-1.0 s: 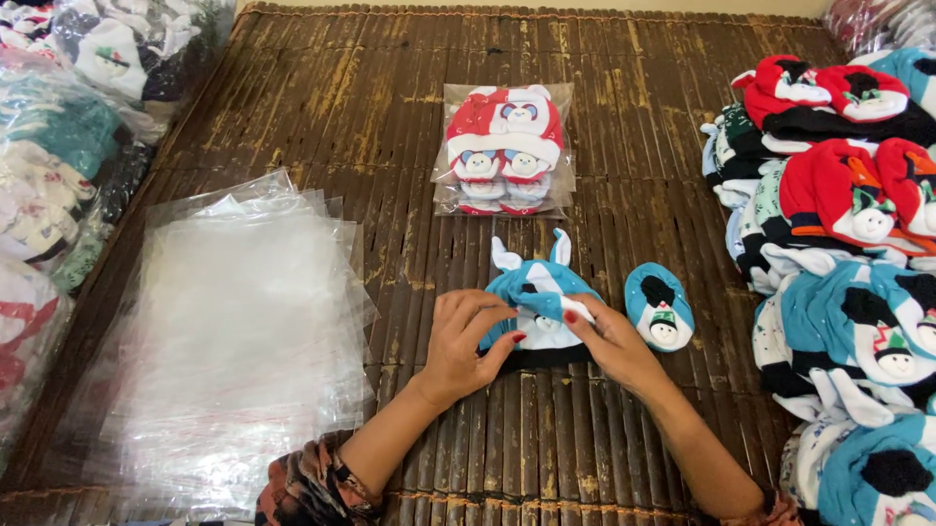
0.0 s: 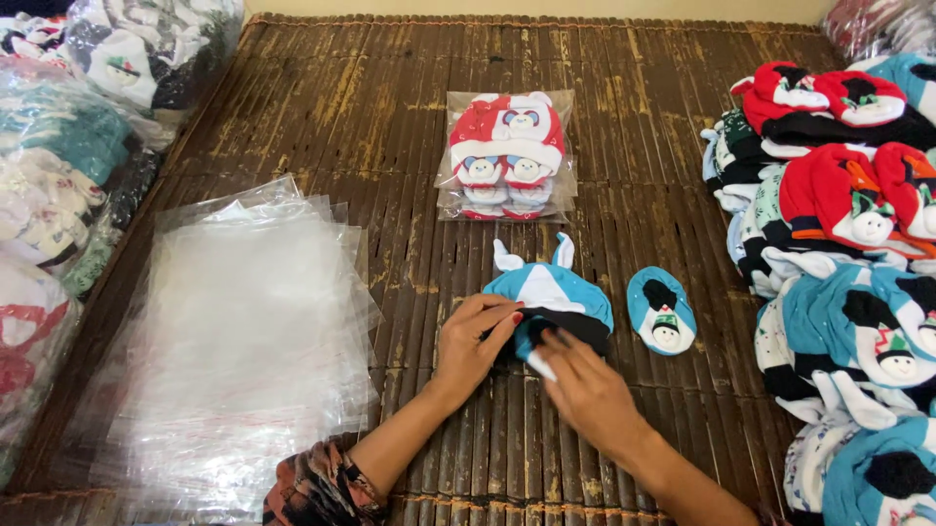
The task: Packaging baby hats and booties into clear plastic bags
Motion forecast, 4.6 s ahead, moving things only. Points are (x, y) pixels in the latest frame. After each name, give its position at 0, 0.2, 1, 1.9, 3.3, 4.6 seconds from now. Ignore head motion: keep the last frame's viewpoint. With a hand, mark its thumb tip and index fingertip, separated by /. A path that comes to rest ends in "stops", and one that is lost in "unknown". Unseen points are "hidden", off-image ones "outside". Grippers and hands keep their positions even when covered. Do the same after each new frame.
left hand: (516, 320)/(521, 306) (535, 335)/(540, 322) (496, 315)/(505, 282) (507, 327)/(512, 322) (499, 346)/(514, 338) (491, 330)/(501, 316)
right hand: (547, 372)/(540, 348) (545, 351)/(552, 342) (543, 374)/(551, 348) (535, 353)/(536, 333) (598, 316)/(613, 313) (523, 373)/(533, 359)

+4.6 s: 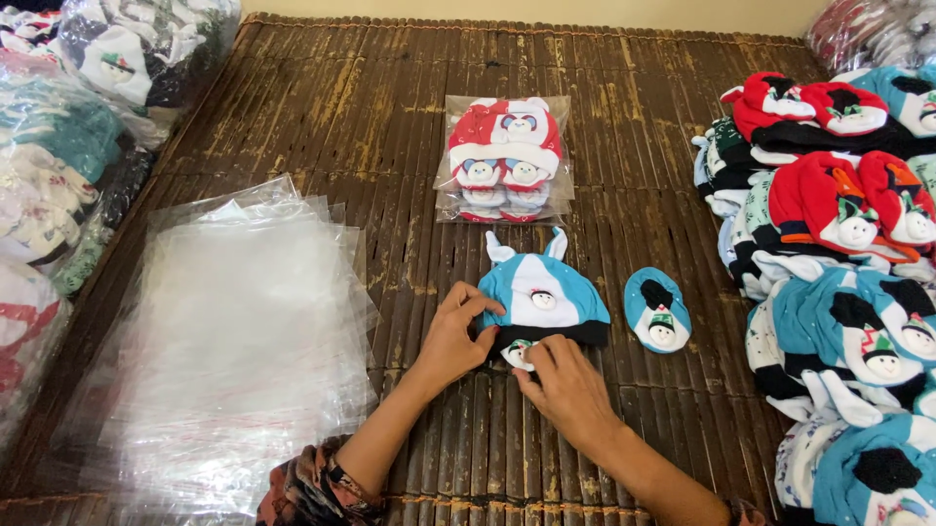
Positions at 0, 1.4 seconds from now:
left hand: (491, 330)/(501, 316) (539, 345)/(547, 330)
right hand: (522, 372)/(532, 358) (647, 327)/(638, 296)

